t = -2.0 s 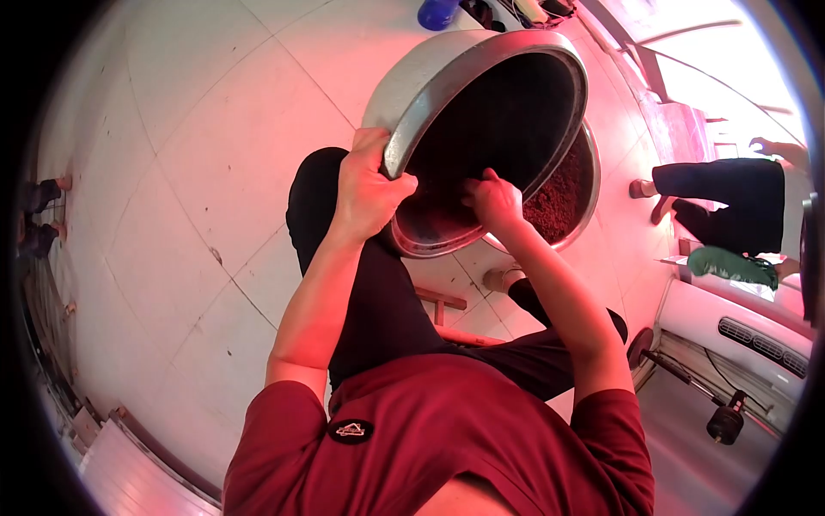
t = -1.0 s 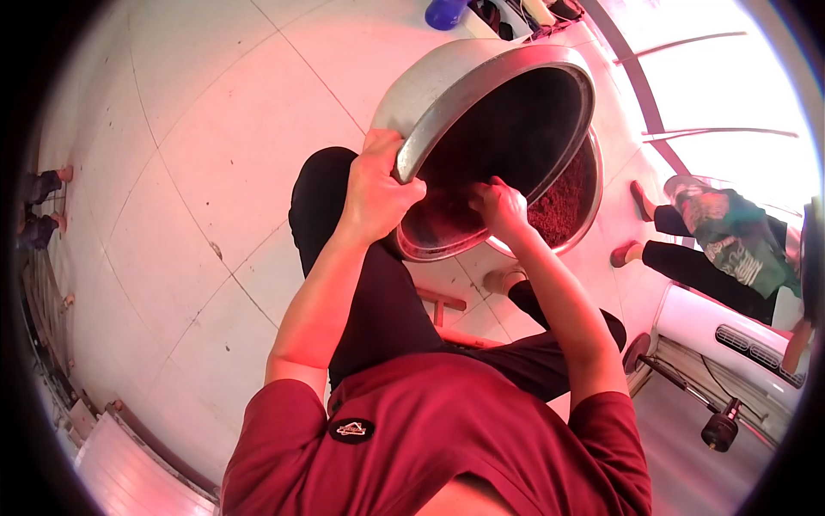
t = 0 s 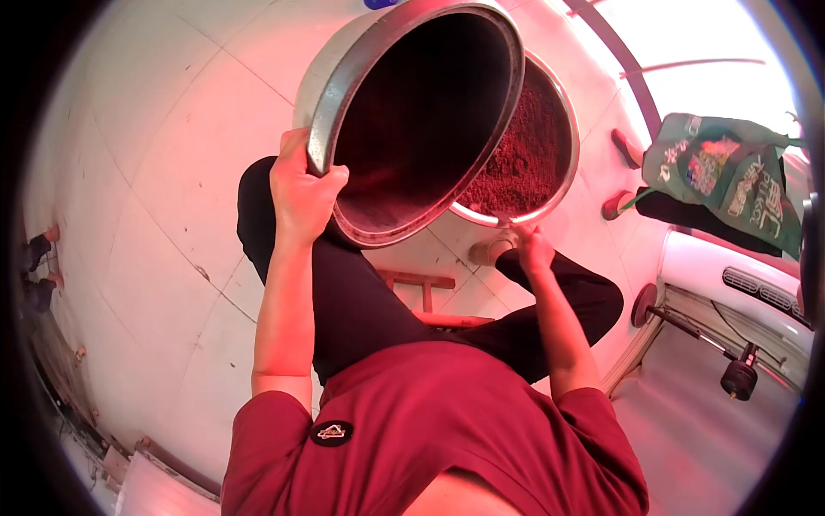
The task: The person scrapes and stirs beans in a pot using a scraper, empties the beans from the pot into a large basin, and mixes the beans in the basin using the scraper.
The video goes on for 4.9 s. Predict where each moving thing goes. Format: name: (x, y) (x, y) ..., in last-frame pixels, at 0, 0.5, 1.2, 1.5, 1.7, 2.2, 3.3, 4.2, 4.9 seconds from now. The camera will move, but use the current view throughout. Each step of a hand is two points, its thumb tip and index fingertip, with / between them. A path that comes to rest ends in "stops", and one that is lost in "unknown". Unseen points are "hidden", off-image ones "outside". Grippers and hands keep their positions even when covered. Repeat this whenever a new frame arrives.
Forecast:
metal cooking pot with dark interior: (412, 116) (422, 114) (416, 109) (416, 111) (416, 111) (419, 121) (375, 101) (417, 122) (413, 108)
wooden-handled metal scraper: (507, 224) (508, 191) (485, 196) (481, 196) (514, 201) (506, 236) (511, 204) (527, 213) (530, 203)
left hand: (339, 164)/(329, 135) (342, 165)/(333, 134) (341, 162)/(328, 133) (341, 161)/(331, 132) (341, 163)/(330, 135) (339, 162)/(326, 140) (312, 164)/(299, 138) (335, 170)/(321, 146) (331, 162)/(318, 133)
right hand: (519, 237)/(518, 223) (519, 229)/(525, 225) (496, 232)/(503, 233) (489, 225)/(499, 227) (518, 226)/(525, 230) (522, 251)/(518, 255) (519, 214)/(513, 202) (534, 227)/(532, 239) (536, 222)/(530, 229)

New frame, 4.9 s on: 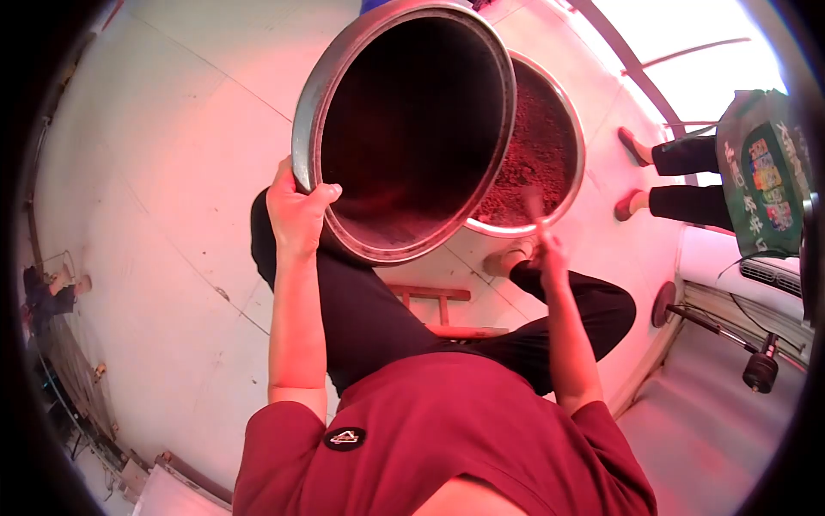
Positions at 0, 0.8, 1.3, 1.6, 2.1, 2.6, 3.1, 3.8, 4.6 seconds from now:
metal cooking pot with dark interior: (406, 130) (385, 140) (369, 139) (372, 146) (369, 144) (372, 140) (366, 142) stops
wooden-handled metal scraper: (536, 212) (515, 119) (513, 113) (479, 130) (452, 133) (442, 98) (407, 112) (442, 105) (318, 129)
left hand: (333, 187)/(319, 160) (271, 212)/(258, 176) (272, 209)/(260, 183) (295, 205)/(282, 181) (296, 203)/(285, 170) (297, 203)/(287, 170) (298, 206)/(286, 180) stops
right hand: (543, 230)/(538, 237) (561, 162)/(553, 170) (546, 154)/(536, 161) (508, 160)/(505, 167) (467, 146)/(476, 154) (448, 110)/(462, 106) (425, 117)/(432, 109) (458, 116)/(458, 116) (345, 161)/(345, 145)

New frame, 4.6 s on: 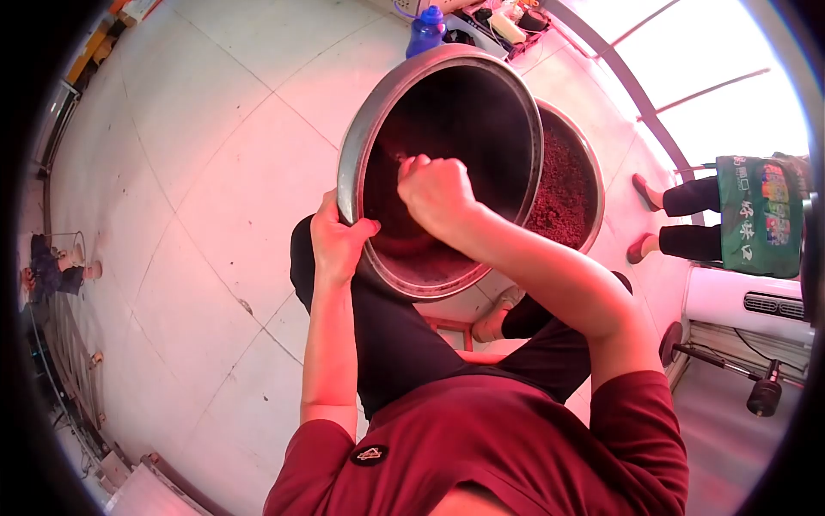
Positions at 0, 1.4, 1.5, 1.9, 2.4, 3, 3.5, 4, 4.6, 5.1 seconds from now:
metal cooking pot with dark interior: (442, 170) (447, 162) (454, 162) (450, 162) (452, 164) (457, 168) (455, 167) (460, 167) (456, 164) (403, 123)
wooden-handled metal scraper: (398, 155) (553, 266) (554, 273) (576, 262) (548, 266) (540, 241) (542, 249) (563, 261) (535, 249) (538, 229)
left hand: (370, 222)/(362, 199) (378, 206)/(365, 179) (384, 207)/(371, 180) (379, 207)/(369, 181) (382, 208)/(370, 182) (372, 217)/(359, 180) (372, 220)/(362, 188) (389, 210)/(378, 184) (385, 210)/(373, 184) (315, 154)/(299, 142)
right hand: (420, 188)/(420, 174) (563, 281)/(559, 272) (560, 292)/(562, 287) (580, 271)/(584, 278) (545, 265)/(555, 280) (542, 261)/(546, 268) (540, 258)/(546, 263) (567, 269)/(571, 273) (538, 254)/(544, 262) (545, 238)/(550, 245)

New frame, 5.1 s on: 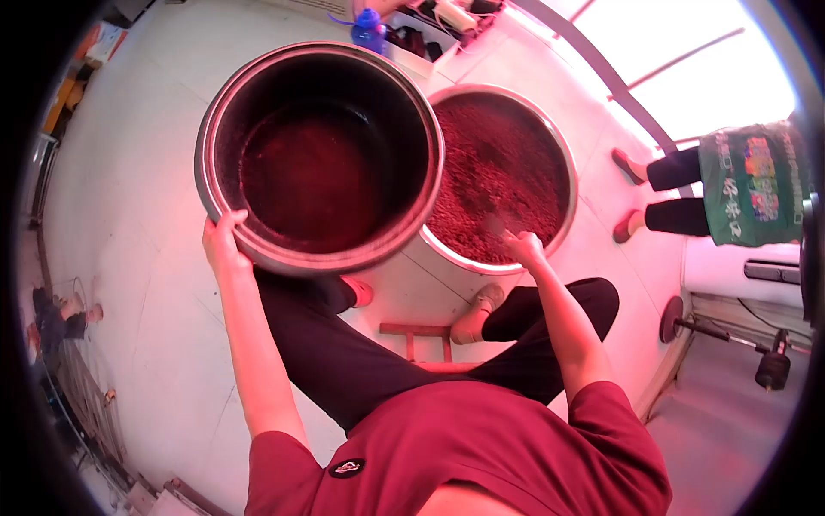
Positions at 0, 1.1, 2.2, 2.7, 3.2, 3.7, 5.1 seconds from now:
metal cooking pot with dark interior: (320, 159) (279, 185) (281, 189) (282, 189) (282, 188) (282, 189) (276, 193)
wooden-handled metal scraper: (499, 230) (484, 184) (523, 161) (458, 196) (514, 165) (464, 198) (517, 193)
left hand: (240, 212)/(228, 200) (236, 237)/(236, 239) (236, 244)/(237, 245) (237, 245)/(237, 245) (237, 243)/(239, 244) (238, 245)/(239, 246) (236, 251)/(238, 251)
right hand: (507, 239)/(514, 245) (495, 197)/(499, 198) (523, 170)/(531, 173) (459, 203)/(466, 201) (519, 174)/(527, 177) (466, 214)/(475, 212) (521, 202)/(526, 204)

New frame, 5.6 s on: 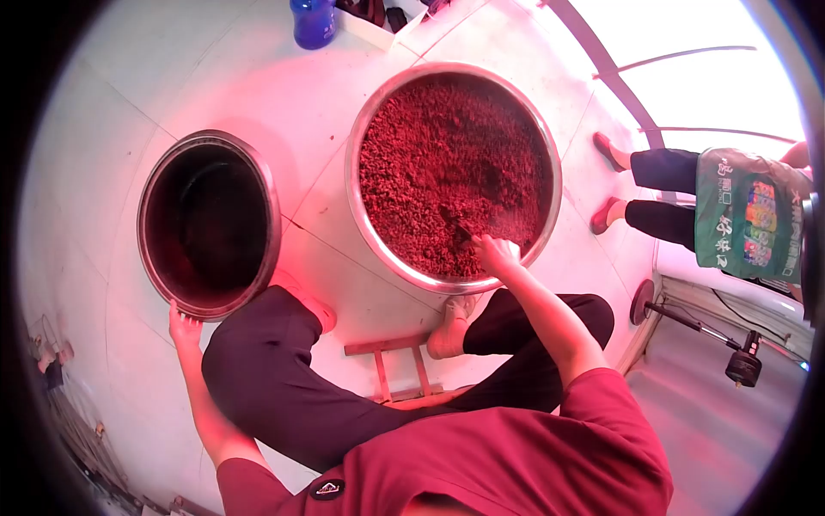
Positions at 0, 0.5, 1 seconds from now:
metal cooking pot with dark interior: (209, 224) (217, 284) (217, 284)
wooden-handled metal scraper: (460, 227) (488, 230) (516, 233)
right hand: (476, 248)/(481, 243) (502, 249)/(507, 257) (520, 252)/(522, 254)

